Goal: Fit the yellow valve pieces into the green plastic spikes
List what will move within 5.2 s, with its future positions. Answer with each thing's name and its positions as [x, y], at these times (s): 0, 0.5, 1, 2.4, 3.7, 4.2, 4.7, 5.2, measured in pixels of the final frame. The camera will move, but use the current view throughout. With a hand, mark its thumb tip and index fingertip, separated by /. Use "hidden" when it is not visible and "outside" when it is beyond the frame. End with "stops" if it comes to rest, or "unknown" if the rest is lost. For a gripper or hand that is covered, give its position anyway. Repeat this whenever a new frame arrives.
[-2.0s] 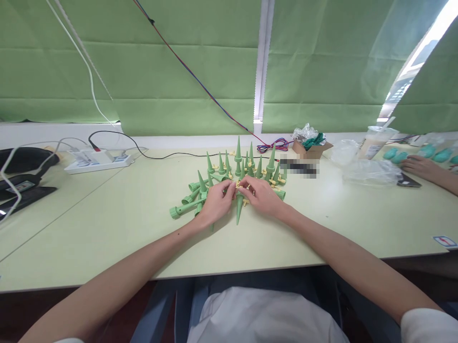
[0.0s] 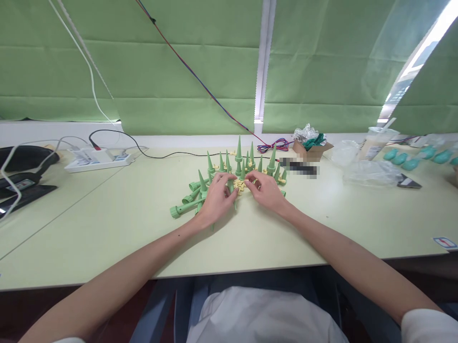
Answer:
right hand: [246, 181]/[245, 183] [242, 184]/[242, 186] [242, 184]/[244, 189] [242, 186]/[244, 190] [244, 182]/[250, 195] [241, 185]/[244, 188] [243, 181]/[249, 196] [242, 186]/[245, 191]

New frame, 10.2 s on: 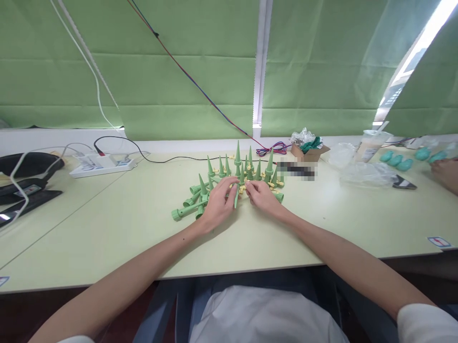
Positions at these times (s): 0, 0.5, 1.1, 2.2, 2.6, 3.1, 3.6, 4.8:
green plastic spike: [236, 195] [233, 191] [201, 160] hidden hidden hidden [202, 175] [202, 175]
small yellow valve piece: [243, 188] [244, 187] [207, 158] hidden hidden hidden hidden hidden
green plastic spike: hidden hidden hidden hidden [206, 179] [217, 177] [237, 201] [237, 197]
left hand: [236, 188]/[242, 184] [240, 190]/[241, 188] [206, 158]/[204, 159] [213, 167]/[207, 173] [218, 176]/[212, 181] [223, 167]/[215, 174] [245, 193]/[237, 198] [242, 194]/[235, 201]
right hand: [244, 180]/[251, 195] [247, 177]/[253, 197] [243, 183]/[249, 203] [239, 188]/[247, 204] [243, 185]/[247, 198] [244, 192]/[238, 192] [242, 199]/[238, 200] [247, 200]/[245, 196]

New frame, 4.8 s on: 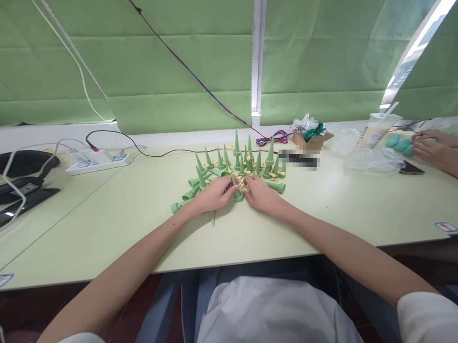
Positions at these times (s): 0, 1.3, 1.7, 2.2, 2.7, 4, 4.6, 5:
green plastic spike: [236, 189] [232, 181] [233, 181] [233, 180] [238, 184] [234, 182] [236, 173] [238, 176]
small yellow valve piece: [243, 187] [239, 180] [240, 181] [240, 181] [243, 180] [240, 182] [244, 172] [243, 172]
left hand: [240, 185]/[234, 193] [237, 181]/[232, 186] [238, 184]/[233, 187] [238, 184]/[231, 188] [239, 188]/[235, 192] [238, 186]/[238, 181] [233, 175]/[233, 173] [236, 171]/[237, 187]
right hand: [246, 191]/[244, 188] [244, 182]/[240, 185] [243, 181]/[241, 185] [243, 181]/[242, 186] [245, 178]/[246, 186] [242, 180]/[247, 191] [244, 173]/[250, 185] [245, 171]/[251, 184]

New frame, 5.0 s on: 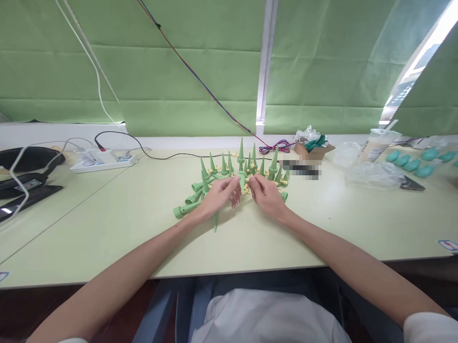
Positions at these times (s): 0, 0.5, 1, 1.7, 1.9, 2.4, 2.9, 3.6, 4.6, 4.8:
green plastic spike: [243, 182] [246, 192] [242, 184] [243, 187] [242, 181] [244, 179] [245, 184] [245, 187] [245, 189] [244, 185]
left hand: [242, 178]/[242, 194] [248, 195]/[241, 198] [245, 190]/[242, 185] [243, 181]/[244, 194] [247, 188]/[239, 196] [244, 190]/[243, 186] [244, 181]/[242, 200] [248, 194]/[236, 199] [244, 184]/[242, 200] [248, 192]/[240, 201]

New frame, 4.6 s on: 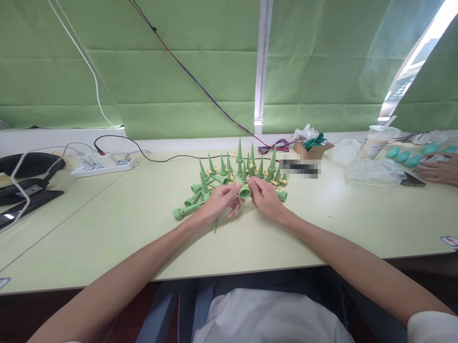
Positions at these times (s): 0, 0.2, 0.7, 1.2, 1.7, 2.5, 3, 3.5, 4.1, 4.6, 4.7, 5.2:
green plastic spike: [244, 190] [242, 186] [243, 183] [246, 180] [247, 193] [243, 185] [243, 186] [244, 188] [244, 185] [246, 181] [246, 182] [245, 191]
left hand: [243, 184]/[241, 200] [247, 192]/[239, 202] [244, 193]/[247, 193] [243, 184]/[244, 202] [246, 191]/[245, 205] [246, 192]/[237, 195] [240, 180]/[245, 197] [246, 189]/[243, 199] [247, 196]/[243, 199] [245, 187]/[238, 190] [242, 182]/[239, 195] [246, 187]/[243, 201]
right hand: [248, 180]/[255, 193] [248, 180]/[256, 193] [248, 178]/[256, 194] [255, 173]/[257, 188] [249, 179]/[255, 193] [250, 177]/[255, 192] [249, 179]/[254, 193] [249, 180]/[256, 193] [247, 180]/[257, 195] [253, 174]/[256, 189] [254, 174]/[257, 188] [248, 180]/[254, 195]

